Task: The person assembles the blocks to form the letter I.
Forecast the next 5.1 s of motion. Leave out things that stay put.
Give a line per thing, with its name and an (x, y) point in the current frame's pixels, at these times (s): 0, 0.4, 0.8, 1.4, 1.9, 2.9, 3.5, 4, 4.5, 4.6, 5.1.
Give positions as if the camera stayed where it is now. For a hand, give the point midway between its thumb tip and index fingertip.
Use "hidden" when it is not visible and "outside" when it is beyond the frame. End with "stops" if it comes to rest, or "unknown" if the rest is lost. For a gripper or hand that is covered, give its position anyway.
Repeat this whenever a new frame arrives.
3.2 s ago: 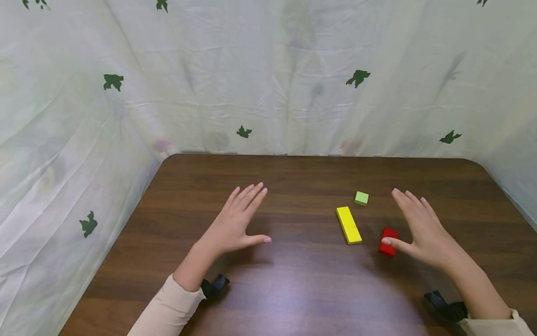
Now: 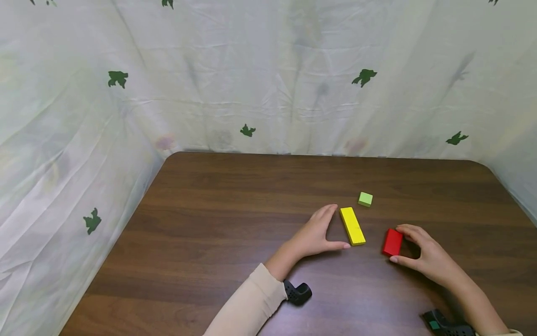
long yellow block: (352, 226) (352, 226) (354, 226) (354, 225) (359, 223) (351, 222) (335, 226) (325, 229) (320, 231) stops

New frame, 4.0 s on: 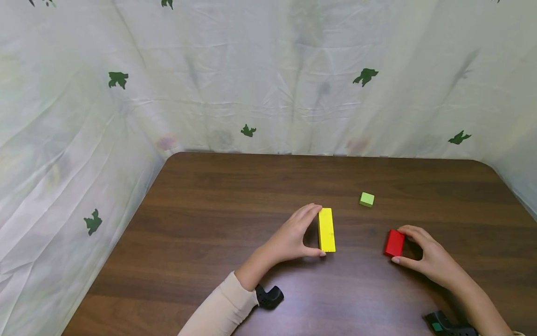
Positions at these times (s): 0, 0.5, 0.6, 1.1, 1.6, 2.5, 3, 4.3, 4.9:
red block: (394, 243) (394, 243) (394, 243) (394, 243) (394, 243) (394, 241) (389, 240) (353, 244) (340, 253)
right hand: (386, 244) (386, 244) (386, 244) (385, 245) (386, 244) (386, 244) (381, 243) (346, 248) (332, 256)

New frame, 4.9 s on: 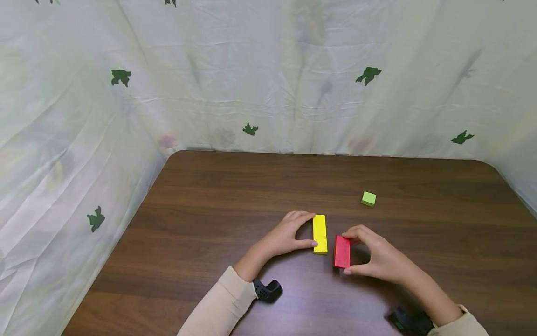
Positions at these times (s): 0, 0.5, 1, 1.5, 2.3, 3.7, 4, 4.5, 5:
red block: (342, 252) (335, 260) (328, 267) (326, 271) (323, 273) (321, 268) stops
right hand: (334, 255) (327, 262) (321, 269) (317, 273) (316, 275) (315, 270) stops

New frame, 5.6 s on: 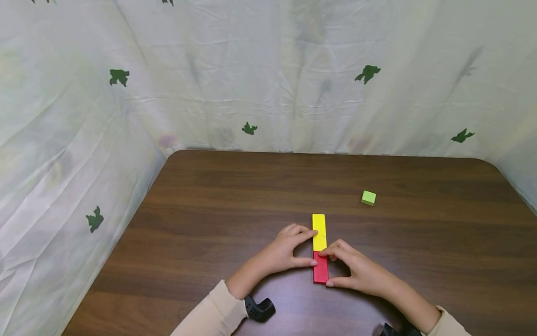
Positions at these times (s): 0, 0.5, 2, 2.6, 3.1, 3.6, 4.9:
small green cube: (368, 198) (368, 198) (368, 198) (368, 198) (369, 197) (369, 197) (357, 190)
right hand: (314, 269) (317, 263) (359, 197) (365, 194) (364, 197) (364, 197) (351, 192)

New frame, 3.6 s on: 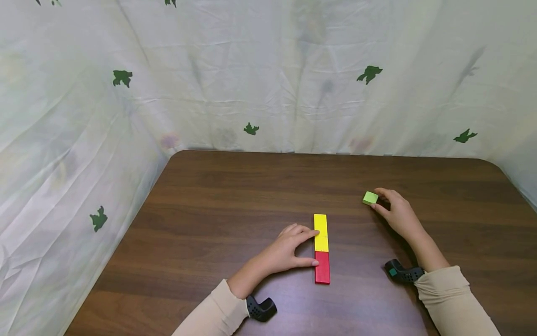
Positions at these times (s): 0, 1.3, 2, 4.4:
small green cube: (370, 198) (358, 191) (343, 191) (320, 203)
right hand: (366, 197) (353, 192) (338, 192) (313, 202)

